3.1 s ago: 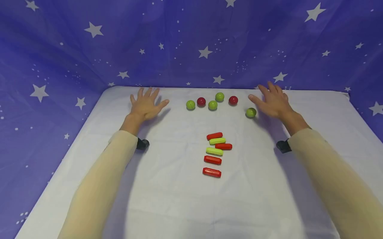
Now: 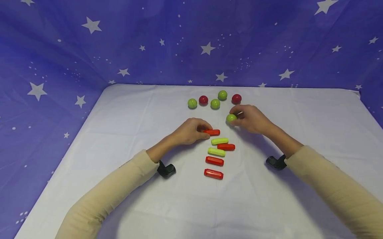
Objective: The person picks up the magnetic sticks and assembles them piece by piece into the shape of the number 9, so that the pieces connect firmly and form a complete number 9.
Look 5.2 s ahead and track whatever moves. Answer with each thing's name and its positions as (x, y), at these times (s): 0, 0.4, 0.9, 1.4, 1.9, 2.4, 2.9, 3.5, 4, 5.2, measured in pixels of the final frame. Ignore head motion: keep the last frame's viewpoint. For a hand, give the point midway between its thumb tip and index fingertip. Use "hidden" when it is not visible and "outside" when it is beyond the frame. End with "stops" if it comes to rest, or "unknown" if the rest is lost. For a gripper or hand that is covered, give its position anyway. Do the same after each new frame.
red magnetic stick: (212, 133) (212, 131) (213, 126) (215, 117) stops
left hand: (210, 134) (210, 133) (211, 127) (212, 117) (214, 117) (214, 118) (214, 118) (197, 98) (192, 97) (194, 107)

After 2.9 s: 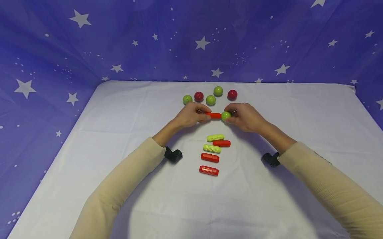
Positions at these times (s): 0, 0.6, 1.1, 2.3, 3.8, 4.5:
green magnetic ball: (188, 100) (188, 100) (188, 100) (188, 105) (200, 114) (200, 114)
left hand: (210, 115) (192, 94) (188, 93) (189, 104) (199, 113) (199, 114)

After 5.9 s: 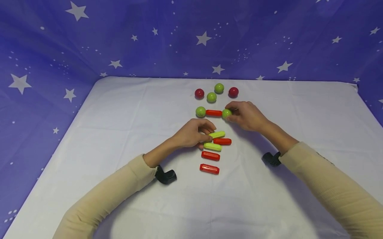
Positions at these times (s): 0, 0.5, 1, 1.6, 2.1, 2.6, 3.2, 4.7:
yellow-green magnetic stick: (217, 135) (195, 127) (190, 125) (192, 124) (194, 123) (198, 124) stops
left hand: (212, 136) (192, 128) (190, 126) (194, 123) (196, 123) (198, 121) stops

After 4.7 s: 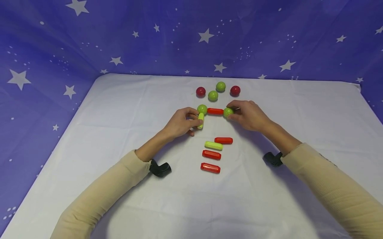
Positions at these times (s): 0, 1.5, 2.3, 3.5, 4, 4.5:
red magnetic ball: (200, 92) (200, 92) (200, 92) (198, 92) (197, 95) (195, 97)
left hand: (200, 119) (194, 95) (203, 91) (200, 91) (197, 91) (197, 96)

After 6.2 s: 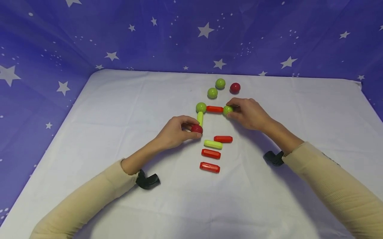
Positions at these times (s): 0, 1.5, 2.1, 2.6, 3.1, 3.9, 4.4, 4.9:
left hand: (198, 131) (205, 134) (203, 131) (198, 132) stops
right hand: (227, 112) (227, 112) (227, 112) (227, 112) (227, 112) (227, 111) (227, 133) (224, 141)

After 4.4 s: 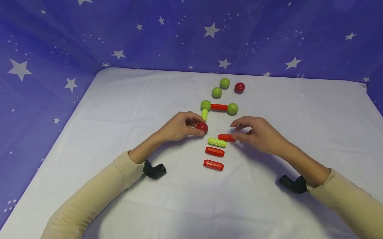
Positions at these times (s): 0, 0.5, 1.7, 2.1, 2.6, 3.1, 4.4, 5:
red magnetic stick: (227, 137) (226, 137) (221, 131) (217, 131) stops
right hand: (232, 132) (228, 139) (222, 134) (219, 132) (219, 132) (219, 132) (242, 82) (238, 86)

